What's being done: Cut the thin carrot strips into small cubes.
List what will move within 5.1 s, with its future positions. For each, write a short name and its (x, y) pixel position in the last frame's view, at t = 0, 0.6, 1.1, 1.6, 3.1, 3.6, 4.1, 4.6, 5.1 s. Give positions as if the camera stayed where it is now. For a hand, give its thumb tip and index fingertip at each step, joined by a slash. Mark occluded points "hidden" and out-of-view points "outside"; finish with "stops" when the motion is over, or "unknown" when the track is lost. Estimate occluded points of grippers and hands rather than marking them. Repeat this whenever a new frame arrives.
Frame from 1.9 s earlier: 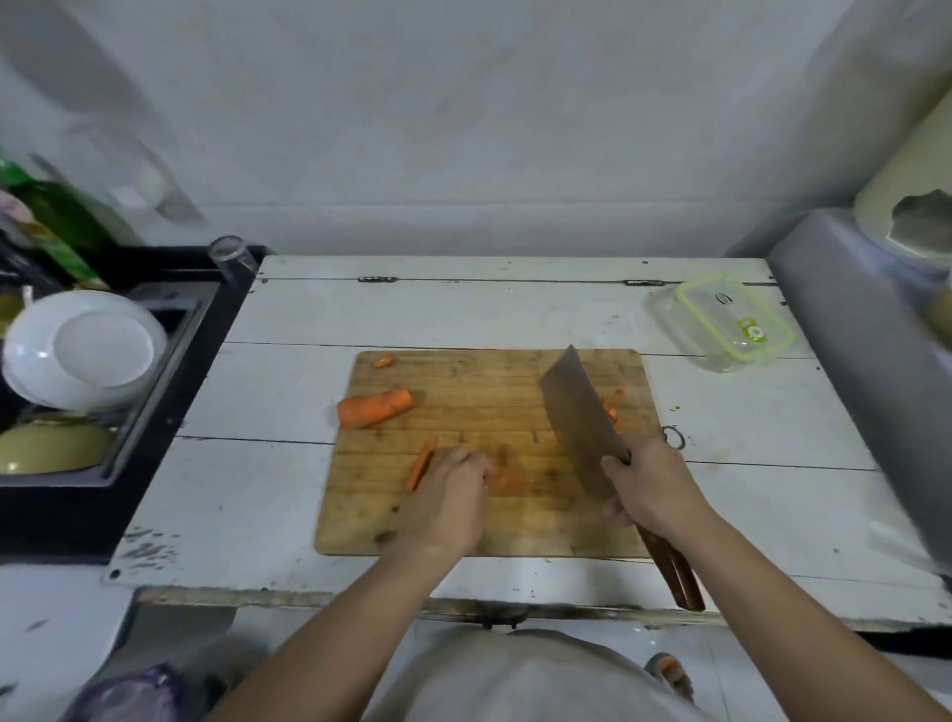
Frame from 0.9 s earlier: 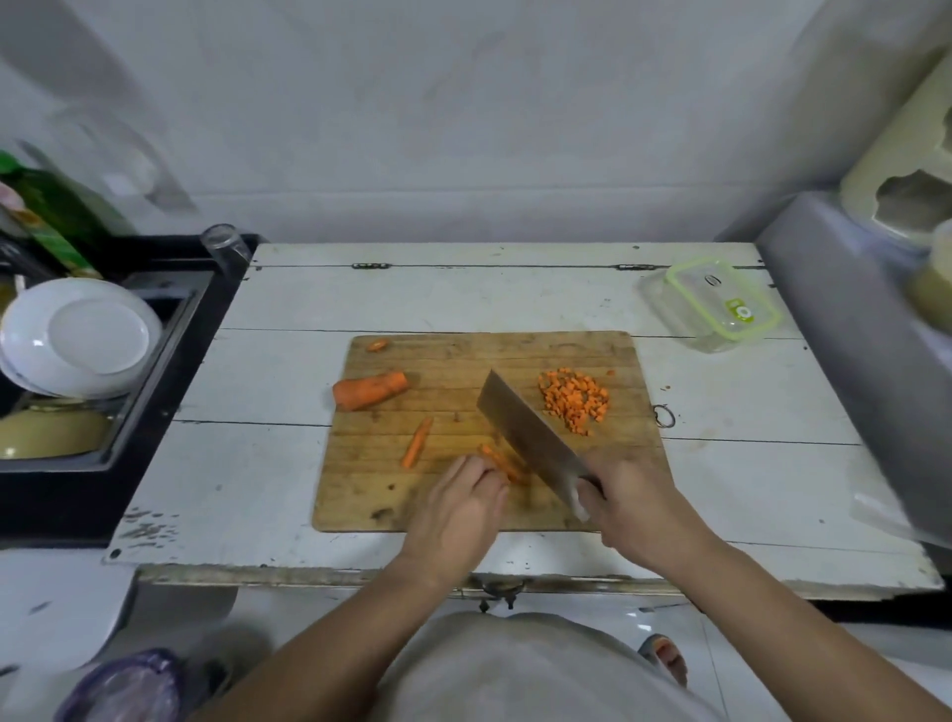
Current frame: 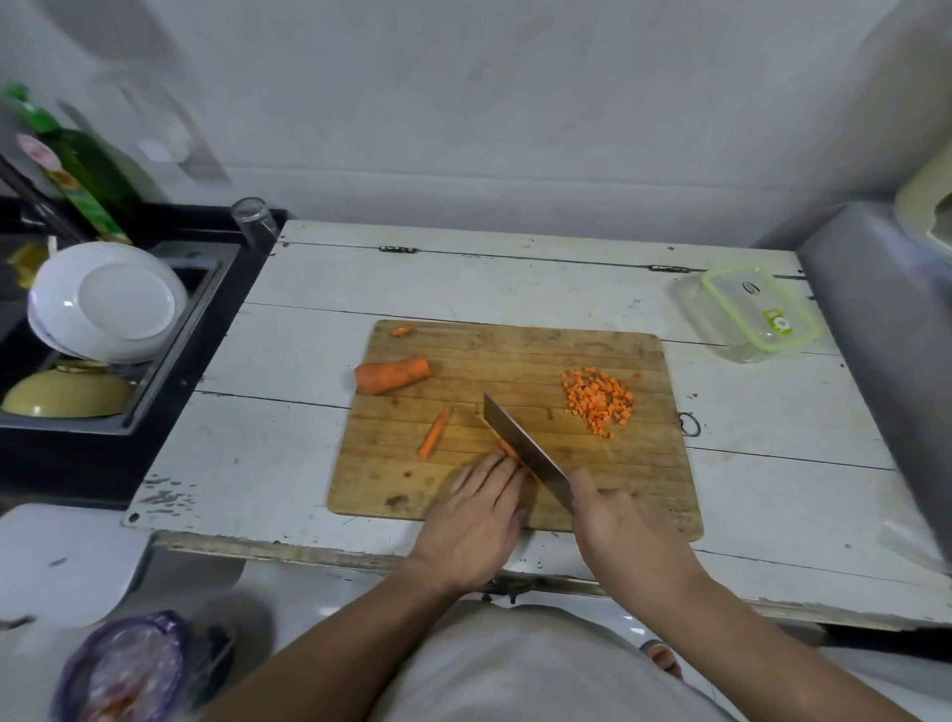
cleaver with wooden handle: (538, 462) (534, 460) (535, 461) (504, 430) (688, 407) (631, 411) (586, 435) (565, 425) (575, 421)
thin carrot strip: (509, 451) (509, 452) (508, 452) hidden (530, 446) stops
left hand: (520, 505)/(518, 467) (521, 505)/(521, 464) (522, 504)/(520, 467) (524, 503)/(524, 468) (521, 435)/(519, 440) (530, 439)/(529, 430) (509, 475)/(526, 446) (505, 473)/(524, 448) (507, 465)/(526, 445)
right hand: (619, 542)/(592, 509) (606, 524)/(565, 433) (608, 523)/(575, 500) (548, 474)/(536, 455) (713, 451)/(695, 442) (653, 460)/(649, 455) (629, 489)/(634, 500) (576, 470)/(577, 458) (606, 483)/(621, 497)

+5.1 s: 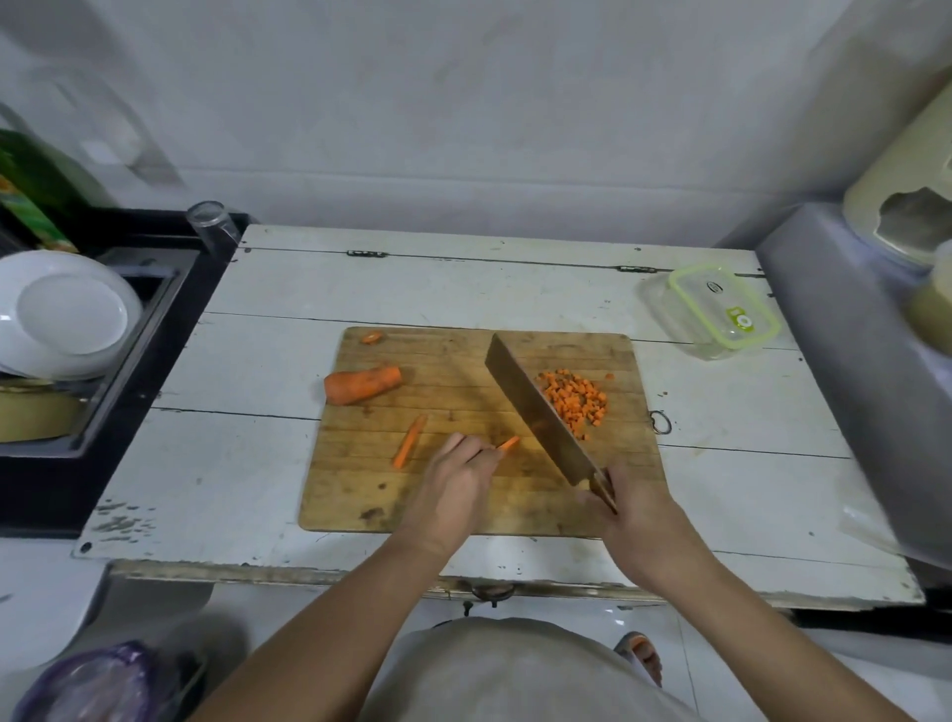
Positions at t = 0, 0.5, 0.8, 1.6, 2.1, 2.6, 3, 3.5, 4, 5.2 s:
cleaver with wooden handle: (550, 426) (526, 435) (537, 436) (514, 429) (508, 432) (516, 437) (515, 444) (514, 448) (518, 436) (495, 451)
thin carrot strip: (504, 445) (507, 445) (506, 445) (502, 447) (499, 450) (497, 452) (493, 453) (491, 455) (485, 459) hidden
left hand: (484, 471)/(502, 451) (483, 470)/(501, 453) (488, 470)/(501, 454) (488, 465)/(496, 452) (480, 467)/(494, 461) (482, 475)/(493, 462) (481, 476)/(494, 461) (477, 477)/(489, 463) (471, 462)/(470, 457) (470, 451)/(476, 469)
right hand: (582, 487)/(597, 500) (549, 473)/(568, 489) (561, 485)/(584, 506) (536, 468)/(557, 484) (529, 475)/(549, 490) (538, 482)/(560, 498) (537, 488)/(562, 511) (540, 497)/(563, 517) (541, 483)/(564, 508) (518, 497)/(542, 511)

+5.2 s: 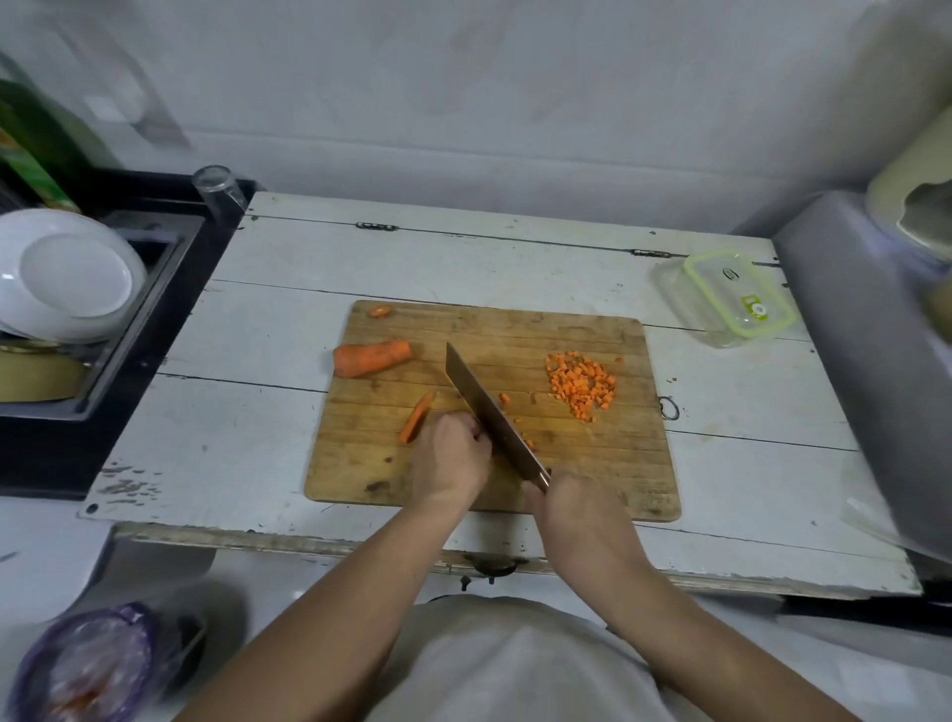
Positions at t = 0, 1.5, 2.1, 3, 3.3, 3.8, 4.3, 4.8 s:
cleaver with wooden handle: (504, 429) (585, 424) (598, 427) (599, 416) (620, 370) (579, 405) (577, 415) (533, 424)
tapered carrot strip: (415, 417) (415, 417) (415, 417) (415, 417) (463, 427) (491, 461) (461, 450) (474, 446)
left hand: (478, 429)/(483, 447) (540, 427)/(576, 428) (563, 395)/(596, 416) (461, 347)/(480, 341) (483, 430)/(469, 444) (494, 459)/(509, 450) (472, 433)/(464, 462) (481, 449)/(483, 462)
right hand: (526, 475)/(549, 490) (657, 462)/(658, 461) (682, 488)/(668, 465) (659, 493)/(675, 480) (631, 418)/(631, 439) (601, 444)/(609, 480) (598, 455)/(605, 490) (563, 459)/(573, 487)

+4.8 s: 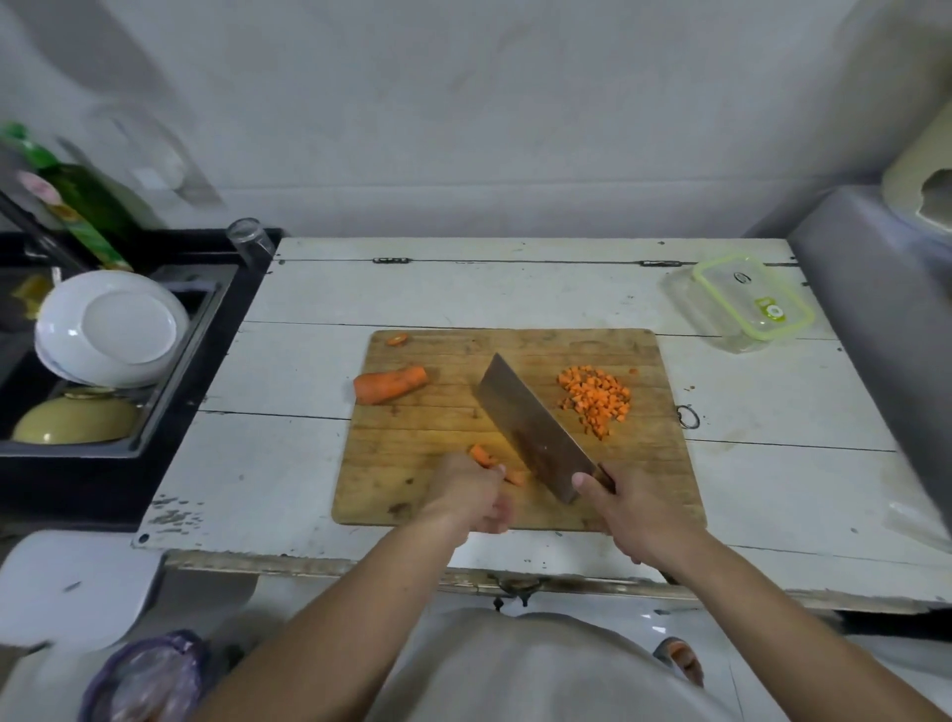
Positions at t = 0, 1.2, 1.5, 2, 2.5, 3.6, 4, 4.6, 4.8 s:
cleaver with wooden handle: (544, 439) (534, 438) (524, 442) (518, 447) (524, 433) (471, 468) (498, 460) (523, 428) (522, 427)
left hand: (497, 467)/(500, 480) (474, 459)/(477, 462) (477, 462)/(478, 464) (478, 461)/(479, 464) (472, 457)/(469, 457) (452, 472)/(466, 479) (470, 456)/(472, 474) (487, 454)/(485, 464) (480, 466)/(483, 466)
right hand: (576, 472)/(588, 500) (578, 476)/(583, 515) (558, 480)/(557, 518) (550, 488)/(549, 521) (557, 471)/(570, 512) (557, 565)/(555, 543) (535, 503)/(555, 512) (544, 461)/(547, 488) (546, 459)/(549, 483)

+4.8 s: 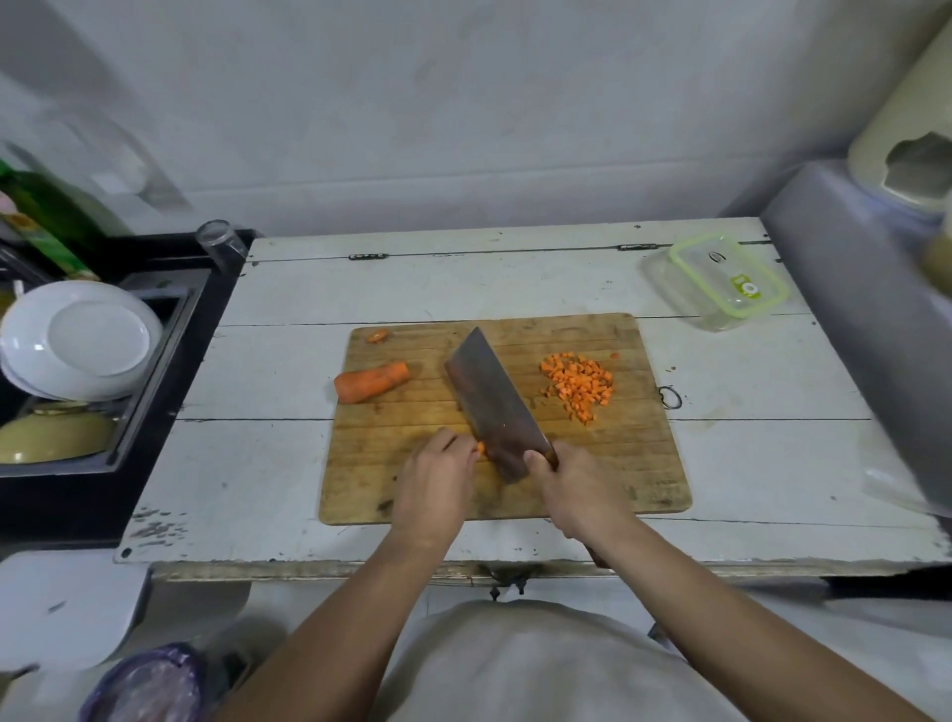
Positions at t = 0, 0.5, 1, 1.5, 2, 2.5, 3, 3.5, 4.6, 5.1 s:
cleaver with wooden handle: (506, 417) (505, 416) (506, 418) (522, 370) (535, 371) (557, 396) (523, 434) (522, 443) stops
tapered carrot strip: (479, 447) (477, 447) (477, 447) (477, 447) (477, 447) (487, 439) (492, 446) stops
left hand: (466, 458)/(469, 458) (474, 445)/(472, 444) (442, 429)/(440, 431) (363, 337)/(374, 337) (395, 334)/(398, 346) (495, 452)/(495, 476) (493, 472)/(495, 467) (499, 473)/(503, 469) (505, 463)/(516, 475) (506, 458)/(518, 470)
right hand: (531, 447)/(535, 471) (532, 446)/(539, 472) (533, 443)/(540, 470) (544, 400)/(548, 428) (556, 407)/(559, 430) (582, 428)/(586, 456) (549, 480)/(567, 497) (551, 487)/(571, 507) (556, 490)/(576, 507) (553, 499)/(575, 513)

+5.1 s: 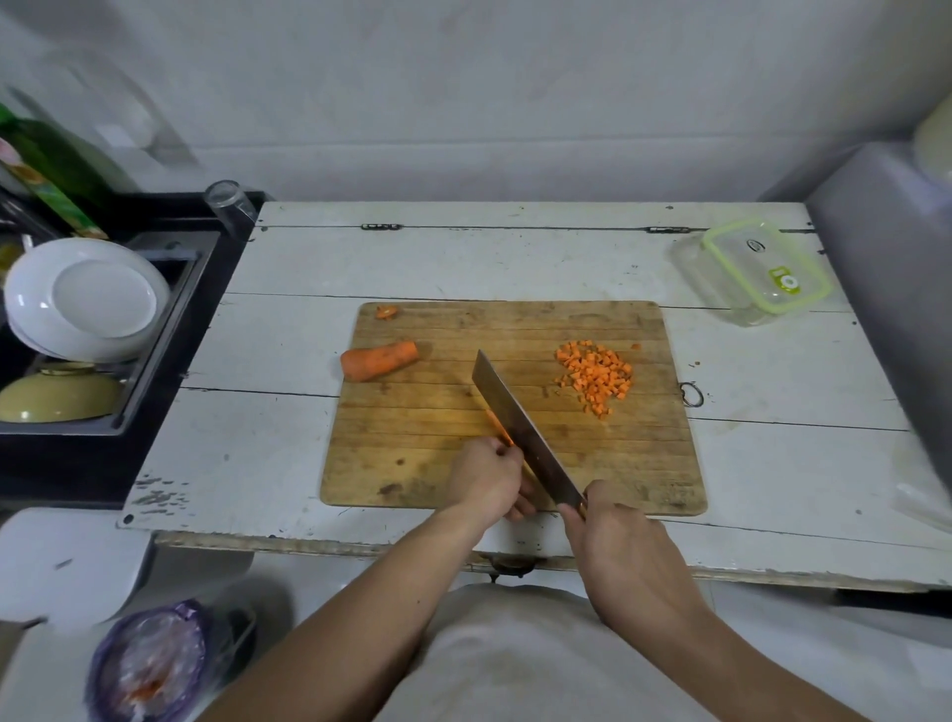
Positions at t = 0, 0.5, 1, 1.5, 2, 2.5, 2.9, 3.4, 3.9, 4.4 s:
cleaver with wooden handle: (537, 444) (530, 445) (527, 440) (516, 432) (533, 441) (525, 441) (521, 443) (516, 445) (507, 438) (543, 411)
tapered carrot strip: (506, 436) (502, 434) (500, 430) (497, 434) (494, 439) (492, 438) (489, 436) (483, 430) (482, 429) (498, 451)
left hand: (514, 449)/(527, 463) (514, 446)/(527, 459) (512, 446)/(527, 456) (506, 451)/(527, 462) (475, 431)/(475, 455) (498, 492)/(496, 447) (501, 494)/(497, 448) (503, 493)/(499, 454) (500, 491)/(500, 453) (487, 464)/(496, 439)
right hand: (562, 499)/(585, 515) (555, 495)/(579, 513) (550, 491)/(574, 502) (540, 484)/(561, 485) (564, 481)/(585, 498) (559, 479)/(580, 495) (555, 484)/(580, 498) (553, 489)/(576, 503) (554, 488)/(561, 488) (577, 451)/(588, 483)

